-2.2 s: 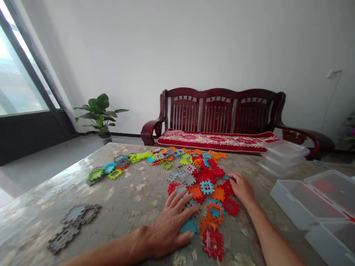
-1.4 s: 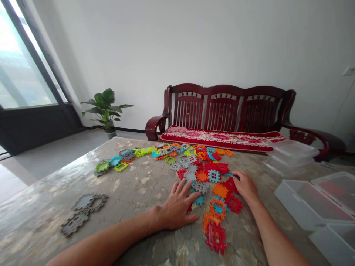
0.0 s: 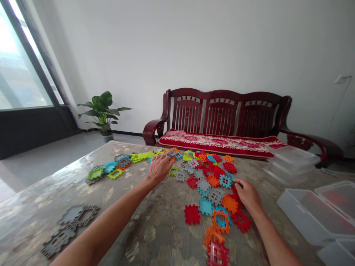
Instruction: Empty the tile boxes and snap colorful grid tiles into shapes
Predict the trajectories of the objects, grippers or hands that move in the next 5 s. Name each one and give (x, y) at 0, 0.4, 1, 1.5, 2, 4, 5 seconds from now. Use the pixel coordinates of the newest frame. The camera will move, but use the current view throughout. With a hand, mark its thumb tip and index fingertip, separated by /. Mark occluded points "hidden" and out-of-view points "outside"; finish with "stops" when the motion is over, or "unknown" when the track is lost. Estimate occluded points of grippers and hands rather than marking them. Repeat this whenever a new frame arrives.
pile of colorful grid tiles: (205, 181) (204, 178) (199, 177) (195, 181) (202, 184) (199, 193) (191, 194)
left hand: (173, 161)/(172, 162) (175, 158)/(173, 152) (179, 149)/(176, 145) (174, 165)/(174, 163) (209, 154)/(206, 150) (169, 171)/(168, 170) (135, 156)/(135, 153)
right hand: (237, 184)/(232, 181) (237, 184)/(232, 181) (237, 184)/(231, 182) (238, 185)/(231, 182) (237, 185)/(231, 182) (243, 183)/(240, 180) (242, 183)/(239, 180)

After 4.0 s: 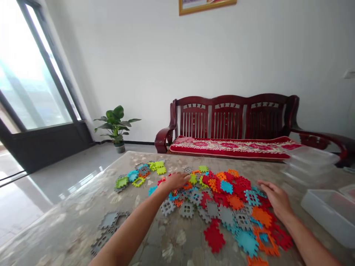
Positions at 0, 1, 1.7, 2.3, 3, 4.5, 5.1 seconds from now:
pile of colorful grid tiles: (216, 198) (209, 199) (207, 203) (207, 203) (204, 204) (210, 197) (208, 209)
left hand: (187, 177)/(185, 176) (154, 164)/(153, 161) (166, 173)/(168, 168) (131, 205)/(131, 193) (144, 184)/(144, 179) (205, 163)/(203, 159) (214, 182)/(212, 175)
right hand: (261, 185)/(257, 182) (260, 185)/(257, 183) (259, 185)/(255, 183) (258, 194)/(253, 189) outside/(237, 235) (270, 196)/(261, 196) (273, 196)/(263, 195)

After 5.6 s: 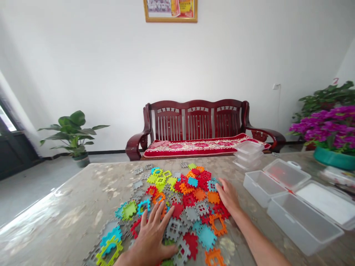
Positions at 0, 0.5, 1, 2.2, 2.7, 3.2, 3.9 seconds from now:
pile of colorful grid tiles: (175, 207) (175, 201) (172, 199) (172, 201) (172, 194) (172, 194) (170, 188)
left hand: (172, 253)/(173, 208) (178, 223)/(181, 200) (184, 211)/(184, 191) outside/(223, 239) (182, 205)/(186, 205) (144, 191)/(144, 188) (149, 201)/(149, 191)
right hand: (217, 184)/(217, 179) (199, 177)/(201, 173) (189, 183)/(191, 179) (209, 186)/(208, 184) (197, 179)/(193, 179) (208, 182)/(203, 182) (178, 159)/(179, 157)

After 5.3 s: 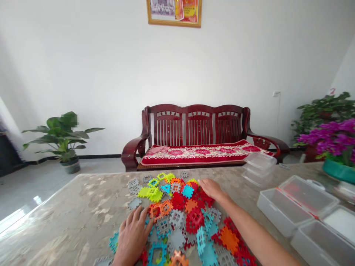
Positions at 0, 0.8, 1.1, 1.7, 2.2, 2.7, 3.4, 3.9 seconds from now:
pile of colorful grid tiles: (177, 214) (174, 217) (178, 220) (178, 223) (174, 221) (172, 222) (170, 219) (170, 213)
left hand: (148, 220)/(148, 209) (152, 213)/(151, 205) (151, 202)/(152, 198) outside/(197, 240) (170, 259)/(180, 238) outside outside (190, 254)/(202, 244)

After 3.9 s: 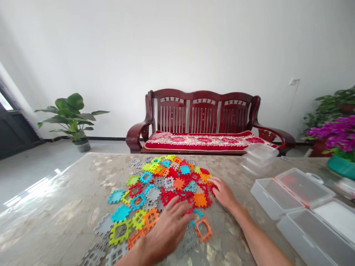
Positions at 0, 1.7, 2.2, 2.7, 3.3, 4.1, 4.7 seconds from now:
pile of colorful grid tiles: (166, 191) (174, 195) stops
solid green tile: (133, 180) (144, 180) (171, 181) (185, 192) stops
left hand: (182, 224)/(193, 217) (147, 185)/(145, 177) (166, 179)/(164, 174) (166, 211)/(172, 193) (167, 202)/(170, 194) (191, 246)/(189, 199) (184, 222)/(189, 202)
right hand: (215, 188)/(206, 181) (208, 181)/(208, 170) (195, 174)/(195, 169) (215, 199)/(211, 182) (207, 185)/(207, 178) (210, 219)/(208, 194) (202, 209)/(200, 193)

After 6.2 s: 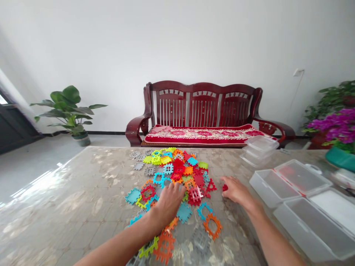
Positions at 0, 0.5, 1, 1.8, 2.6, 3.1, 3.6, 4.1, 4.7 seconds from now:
orange frame tile: (212, 226) (212, 226) (212, 226) (212, 227) (207, 213) (198, 182) (189, 194) stops
gray grid tile: (201, 239) (201, 239) (201, 239) (201, 239) (201, 239) (201, 239) (203, 244) (167, 221) (163, 213)
left hand: (174, 203)/(184, 194) (174, 201)/(184, 196) (174, 187)/(178, 185) (185, 246)/(189, 207) (195, 239)/(196, 215) (181, 184)/(182, 170) (142, 194)/(140, 179) (144, 200)/(142, 185) (157, 191)/(153, 188)
right hand: (227, 194)/(219, 182) (210, 190)/(209, 181) (212, 191)/(212, 185) (213, 226)/(210, 202) (206, 219)/(203, 204) (192, 175)/(193, 167) (216, 251)/(206, 230) (177, 231)/(171, 210) (168, 228)/(168, 207)

